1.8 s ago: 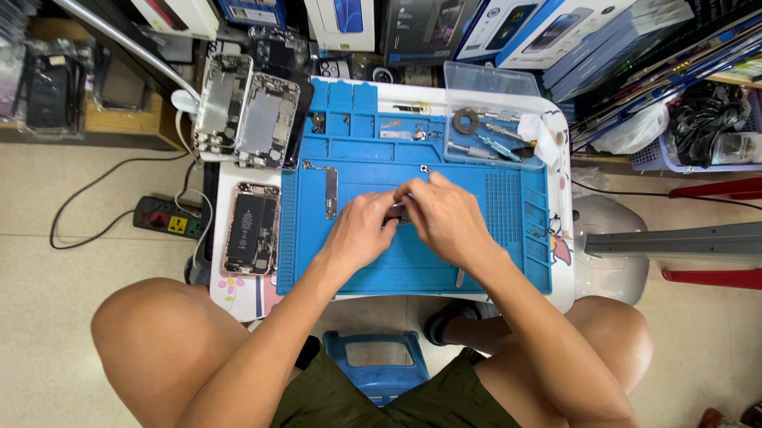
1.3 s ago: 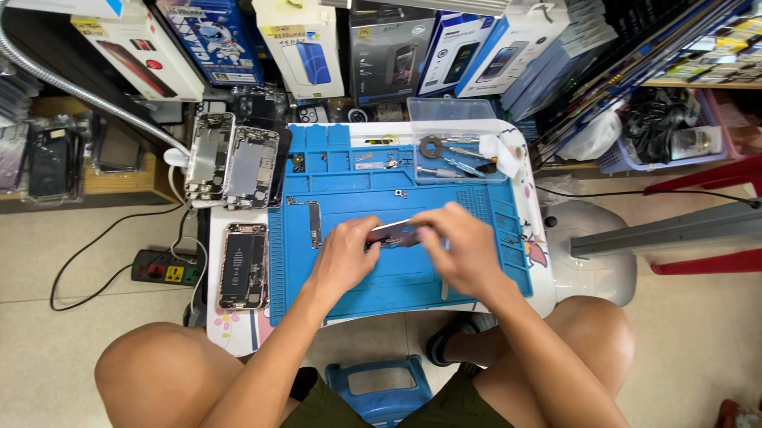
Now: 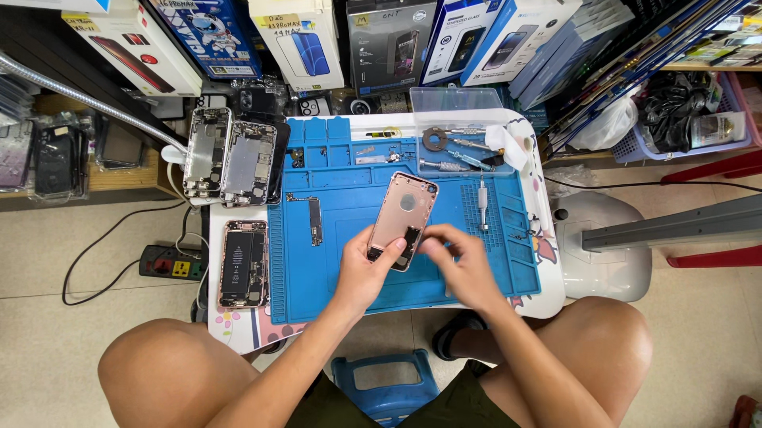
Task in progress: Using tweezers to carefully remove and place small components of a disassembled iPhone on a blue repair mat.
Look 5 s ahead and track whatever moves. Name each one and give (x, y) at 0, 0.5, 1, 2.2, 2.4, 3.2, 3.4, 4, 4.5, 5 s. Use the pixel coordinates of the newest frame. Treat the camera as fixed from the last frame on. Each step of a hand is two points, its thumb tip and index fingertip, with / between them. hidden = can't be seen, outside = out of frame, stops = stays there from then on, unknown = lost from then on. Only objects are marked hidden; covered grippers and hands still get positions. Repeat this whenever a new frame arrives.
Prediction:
rose gold iPhone back housing: (402, 221) (408, 236) (411, 239) (399, 238) (397, 237) (386, 253) (385, 254) (383, 254) (386, 255) (393, 254)
curved metal tweezers: (451, 236) (451, 236) (451, 236) (451, 236) (451, 236) (451, 236) (451, 236) (451, 236) (447, 251) (444, 266)
left hand: (407, 240)/(405, 234) (412, 254)/(411, 246) (417, 261)/(422, 247) (398, 244)/(391, 259) (395, 249)/(386, 243) (314, 240)/(305, 230) (355, 258)/(354, 252) (387, 291)/(380, 273) (390, 262)/(382, 249) (403, 249)/(391, 228)
right hand: (422, 239)/(413, 236) (420, 245)/(419, 261) (424, 245)/(424, 265) (408, 246)/(409, 252) (404, 246)/(408, 243) (398, 261)/(405, 228) (397, 264)/(404, 230) (394, 264)/(405, 233) (410, 242)/(413, 233) (440, 244)/(452, 240)

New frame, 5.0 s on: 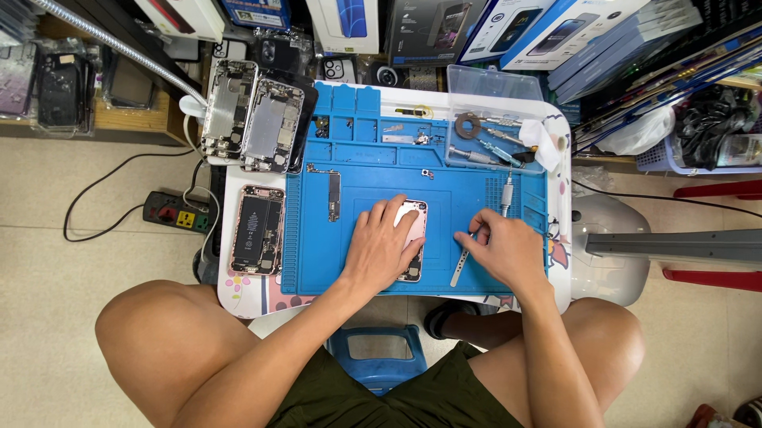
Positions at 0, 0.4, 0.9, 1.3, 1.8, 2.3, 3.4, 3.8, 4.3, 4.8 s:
curved metal tweezers: (462, 259) (462, 259) (462, 242) hidden hidden hidden hidden hidden hidden hidden
small silver camera bracket: (427, 174) (427, 174) (427, 174) (427, 174) (426, 183) (423, 188) (429, 183) stops
left hand: (423, 238)/(414, 215) (359, 191)/(347, 184) (366, 202)/(355, 194) (405, 210)/(400, 202) (407, 212)/(403, 203) (409, 204)/(406, 190) (385, 186)/(386, 184) (383, 189)/(386, 186) stops
right hand: (463, 238)/(474, 235) (460, 239)/(463, 232) (461, 244)/(471, 242) (440, 182)/(438, 172) (427, 185)/(427, 177) (425, 191)/(429, 185) (437, 184)/(434, 181) (437, 184)/(436, 178) (438, 185)/(437, 179) (439, 186)/(444, 181)

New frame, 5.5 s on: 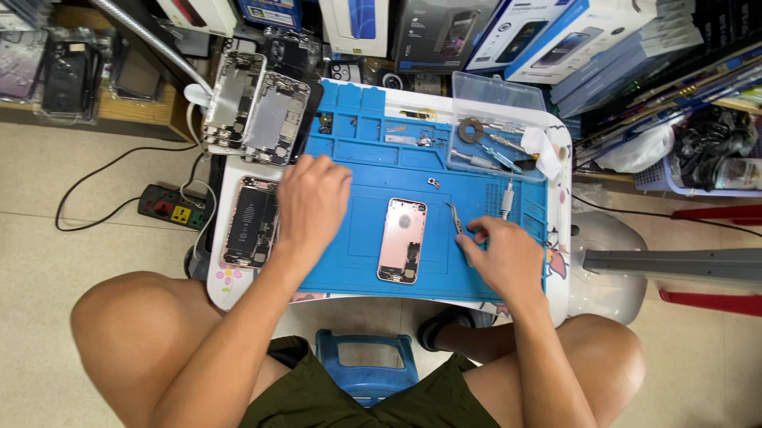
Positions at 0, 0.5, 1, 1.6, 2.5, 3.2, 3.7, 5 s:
rose gold iPhone back housing: (402, 240) (402, 240) (402, 240) (402, 240) (402, 240) (402, 240) (405, 236) (378, 224)
narrow iPhone logic board: hidden (334, 188) (337, 177) (341, 191) (328, 183) (321, 190) (317, 195) (317, 195)
thin black flex cable: (547, 245) (547, 245) (547, 245) (547, 245) (547, 245) (540, 248) (543, 249) (421, 243)
left hand: (346, 180)/(346, 177) (332, 187)/(328, 176) (340, 183)/(333, 167) (341, 200)/(332, 163) (328, 193)/(323, 168) (360, 186)/(358, 173) (429, 269)/(415, 222) (417, 252)/(426, 232)
right hand: (462, 236)/(470, 230) (461, 241)/(468, 233) (462, 241)/(466, 232) (460, 244)/(466, 233) (579, 240)/(577, 231) (547, 252)/(546, 250) (541, 249)/(547, 253) (440, 233)/(440, 233)

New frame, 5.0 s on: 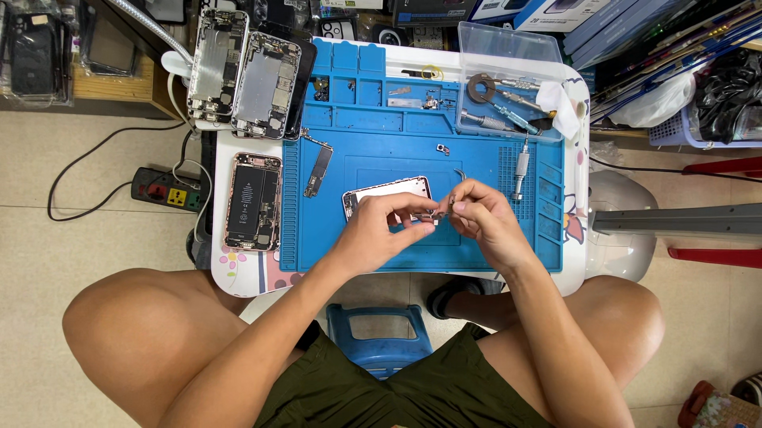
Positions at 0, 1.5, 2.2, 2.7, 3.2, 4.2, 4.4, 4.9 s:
thin black flex cable: (433, 215) (414, 199) stops
left hand: (430, 226)/(439, 204) (399, 212)/(400, 212) (409, 214)/(409, 212) (411, 220)/(411, 219) stops
right hand: (453, 204)/(453, 203) (428, 202)/(427, 200) (430, 203)/(428, 202) (433, 204)/(432, 206) (439, 206)/(434, 208) (435, 214)/(425, 212) (433, 214)/(427, 212) (428, 213)/(427, 211)

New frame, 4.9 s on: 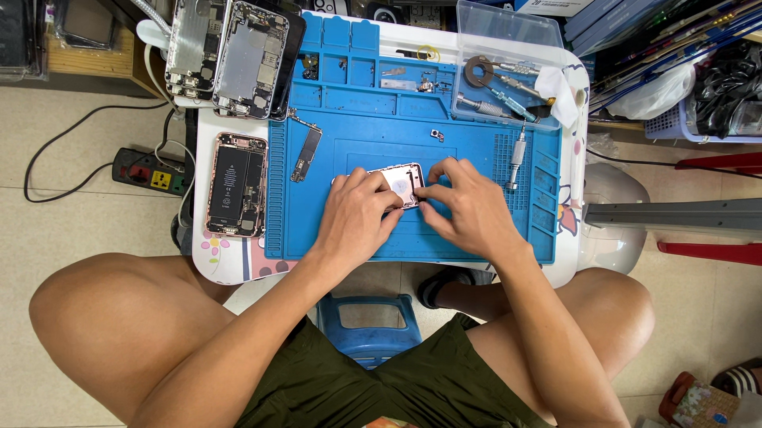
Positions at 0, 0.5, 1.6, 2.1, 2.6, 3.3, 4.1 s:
left hand: (402, 209)/(400, 208) (400, 211)/(399, 209) (399, 206)/(408, 196) (396, 205)/(409, 195) (398, 208)/(404, 202) (397, 208)/(399, 211) (400, 209)/(399, 211)
right hand: (421, 201)/(420, 198) (425, 197)/(421, 197) (427, 181)/(427, 178) (428, 188)/(429, 188) stops

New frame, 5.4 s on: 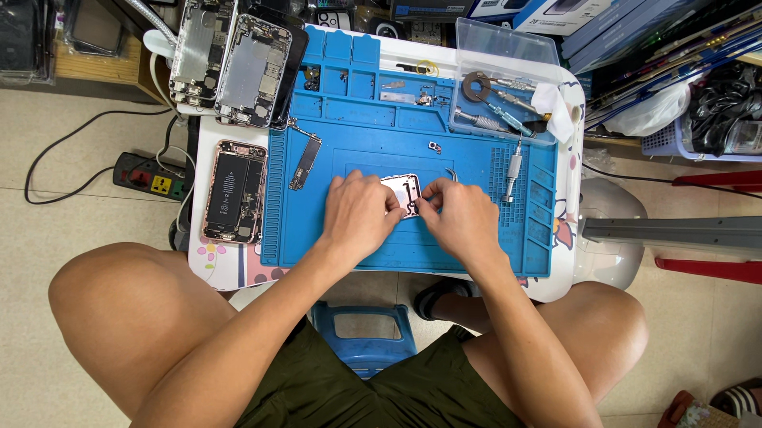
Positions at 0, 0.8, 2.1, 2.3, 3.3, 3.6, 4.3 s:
rose gold iPhone back housing: (383, 197) (384, 199) (394, 210) (394, 210) (399, 215) stops
left hand: (396, 211)/(391, 218) (390, 225)/(398, 219) (394, 222)/(395, 221) (393, 220)/(396, 220) (379, 232)/(398, 206) (387, 226)/(396, 215) (384, 221)/(392, 216)
right hand: (422, 201)/(426, 199) (423, 202)/(426, 200) (420, 217)/(428, 208) (428, 218)/(435, 206) (421, 233)/(412, 226) stops

